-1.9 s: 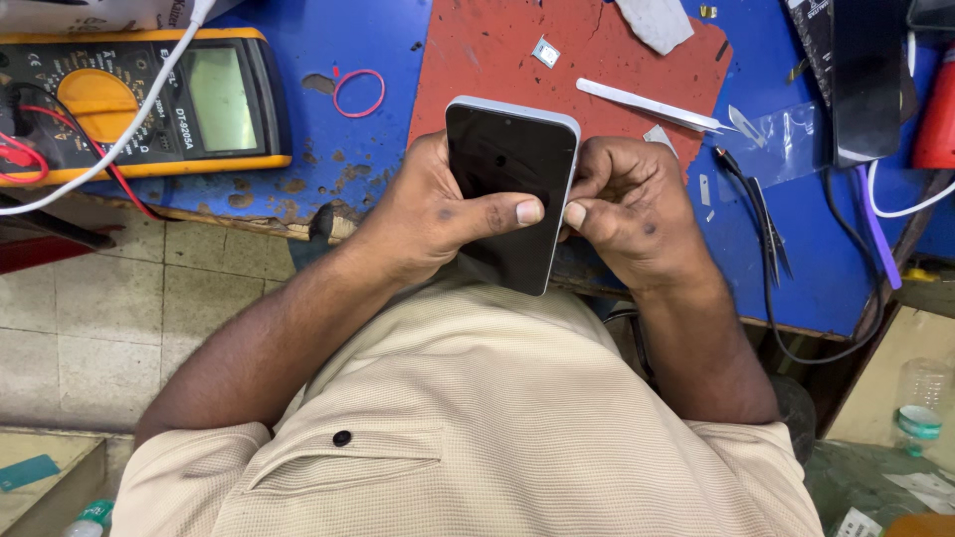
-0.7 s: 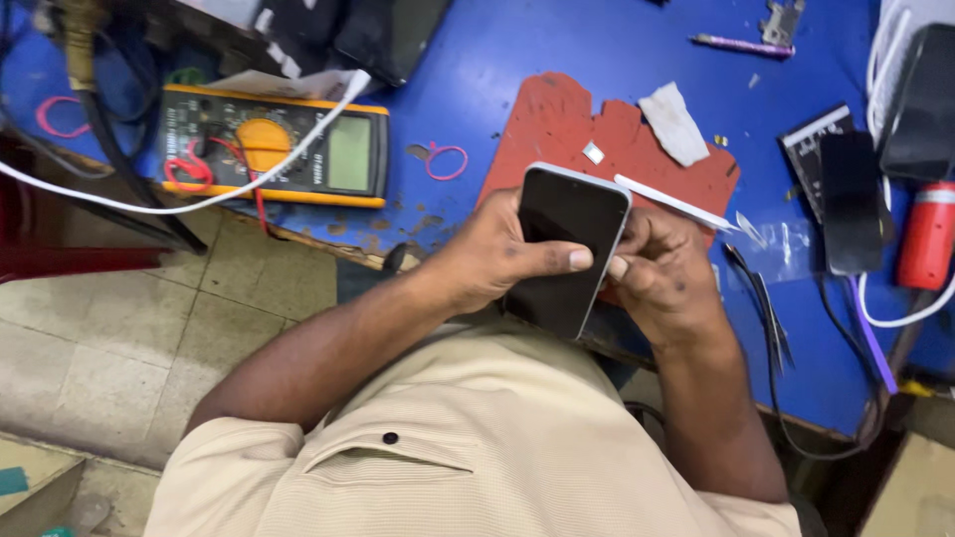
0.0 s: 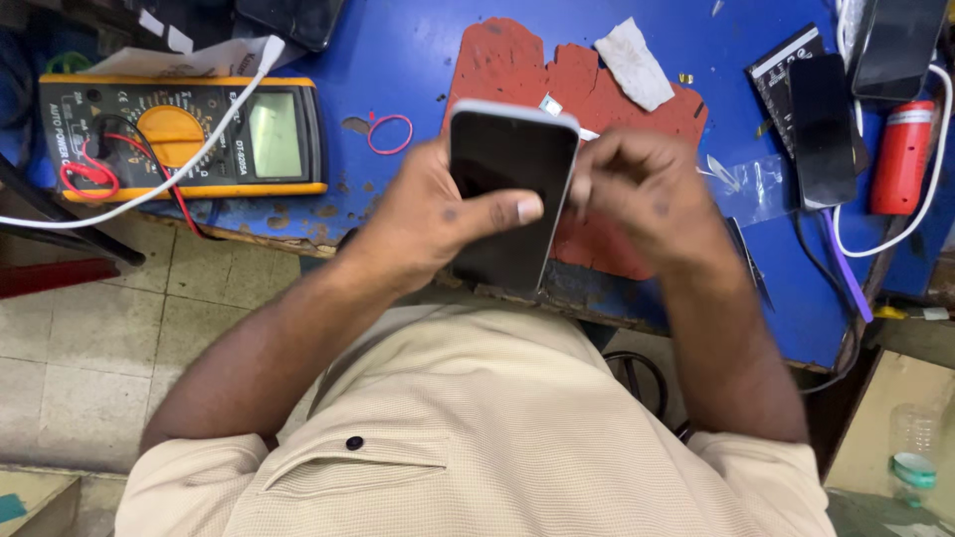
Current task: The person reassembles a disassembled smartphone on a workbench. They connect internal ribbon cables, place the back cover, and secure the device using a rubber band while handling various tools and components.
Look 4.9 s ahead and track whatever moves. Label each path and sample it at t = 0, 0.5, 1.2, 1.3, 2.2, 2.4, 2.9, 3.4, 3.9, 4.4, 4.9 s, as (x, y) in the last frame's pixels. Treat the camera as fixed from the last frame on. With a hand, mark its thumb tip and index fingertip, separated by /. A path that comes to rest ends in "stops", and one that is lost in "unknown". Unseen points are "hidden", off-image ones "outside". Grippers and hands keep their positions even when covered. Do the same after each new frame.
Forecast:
silver-framed smartphone: (507, 194) (504, 135) (515, 125) (517, 122) (522, 163) (523, 159) (518, 164) (282, 115) (366, 195) (489, 220) (413, 190)
pink rubber band: (389, 134) (389, 134) (389, 134) (389, 134) (389, 134) (389, 134) (389, 134) (389, 134) (480, 140) (591, 146) (469, 166)
left hand: (533, 206)/(539, 170) (494, 176)/(499, 135) (469, 170)/(468, 149) (471, 168)/(469, 142) (475, 194)/(480, 164) (478, 196)/(482, 163) (472, 202)/(477, 181) (323, 119)/(323, 95) (382, 230)/(362, 145) (488, 261)/(502, 215) (439, 202)/(451, 158)
right hand: (575, 176)/(579, 171) (557, 115)/(551, 82) (548, 133)/(557, 105) (552, 134)/(567, 100) (540, 163)/(545, 176) (540, 173)/(537, 180) (518, 171)/(523, 172) (490, 106)/(484, 82) (465, 142)/(466, 132) (587, 175)/(572, 133) (772, 139)/(751, 193)

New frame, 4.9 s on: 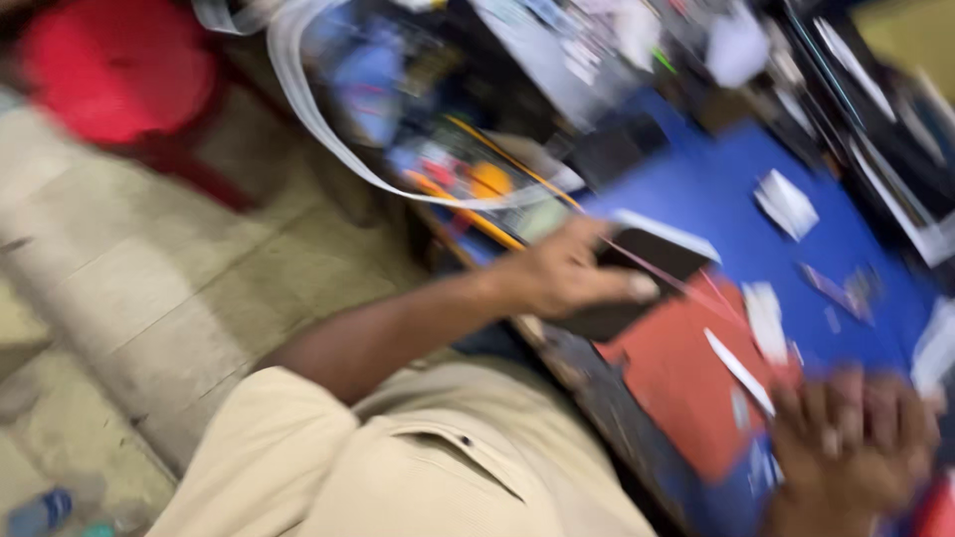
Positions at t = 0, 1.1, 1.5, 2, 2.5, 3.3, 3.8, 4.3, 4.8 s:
silver-framed smartphone: (634, 279) (686, 241) (693, 388) (644, 377) (630, 394) (685, 317) (680, 290) (728, 290) (743, 309)
pink rubber band: (679, 286) (829, 290) (849, 337) (792, 385) (694, 345) (803, 288) (780, 307) hidden hidden
left hand: (656, 297)/(673, 275) (694, 253)/(718, 217) (682, 429)/(735, 426) (626, 444)/(682, 444) (599, 448)/(642, 444) (727, 356)/(764, 259) (704, 301)/(723, 292) (728, 316)/(779, 286) (711, 311)/(753, 287)
right hand: (900, 389)/(868, 418) (842, 373)/(827, 381) (752, 347)/(727, 283) (767, 336)/(721, 291) (660, 363)/(632, 319) (728, 311)/(741, 267) (771, 317)/(772, 344) (874, 347)/(860, 325) (769, 323)/(782, 303)

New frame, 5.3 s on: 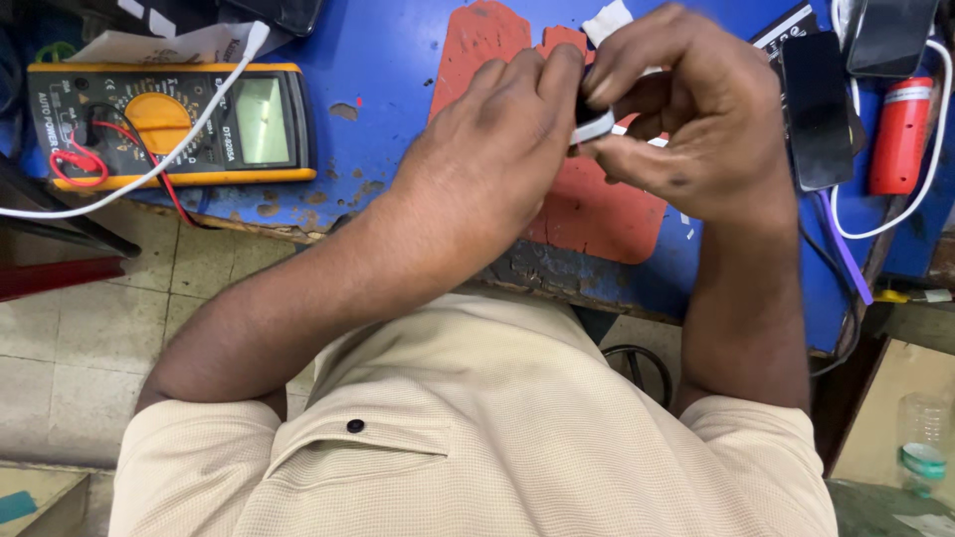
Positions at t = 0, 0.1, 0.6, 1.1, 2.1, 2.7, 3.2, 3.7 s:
silver-framed smartphone: (588, 119) (586, 100) (535, 126) (535, 97) (505, 181) (510, 123) (546, 130) (556, 132)
pink rubber band: hidden hidden (535, 152) (542, 125) (512, 193) (508, 122) (536, 118) (548, 125)
left hand: (543, 143)/(565, 76) (540, 136)/(567, 63) (512, 18)/(565, 16) (491, 138)/(545, 77) (551, 173)/(528, 70) (549, 93)/(541, 48) (590, 88)/(580, 48) (623, 104)/(591, 46)
right hand: (585, 134)/(624, 81) (614, 108)/(672, 53) (606, 121)/(628, 118) (585, 153)/(609, 123) (587, 167)/(606, 156) (702, 224)/(714, 207) (659, 236)/(685, 228) (644, 233)/(674, 232)

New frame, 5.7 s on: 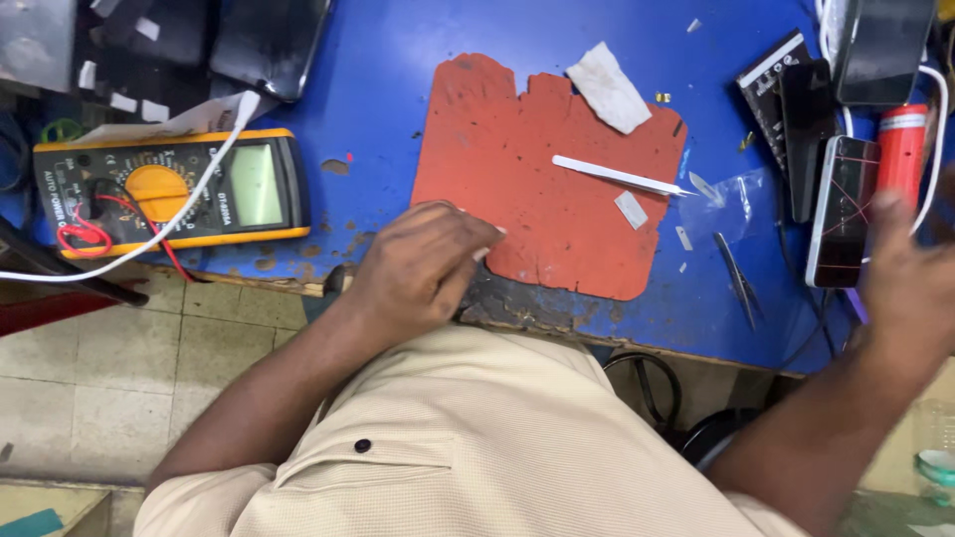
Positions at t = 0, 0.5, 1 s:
left hand: (475, 252)/(493, 235) (510, 315)/(529, 294) (502, 329)/(521, 306)

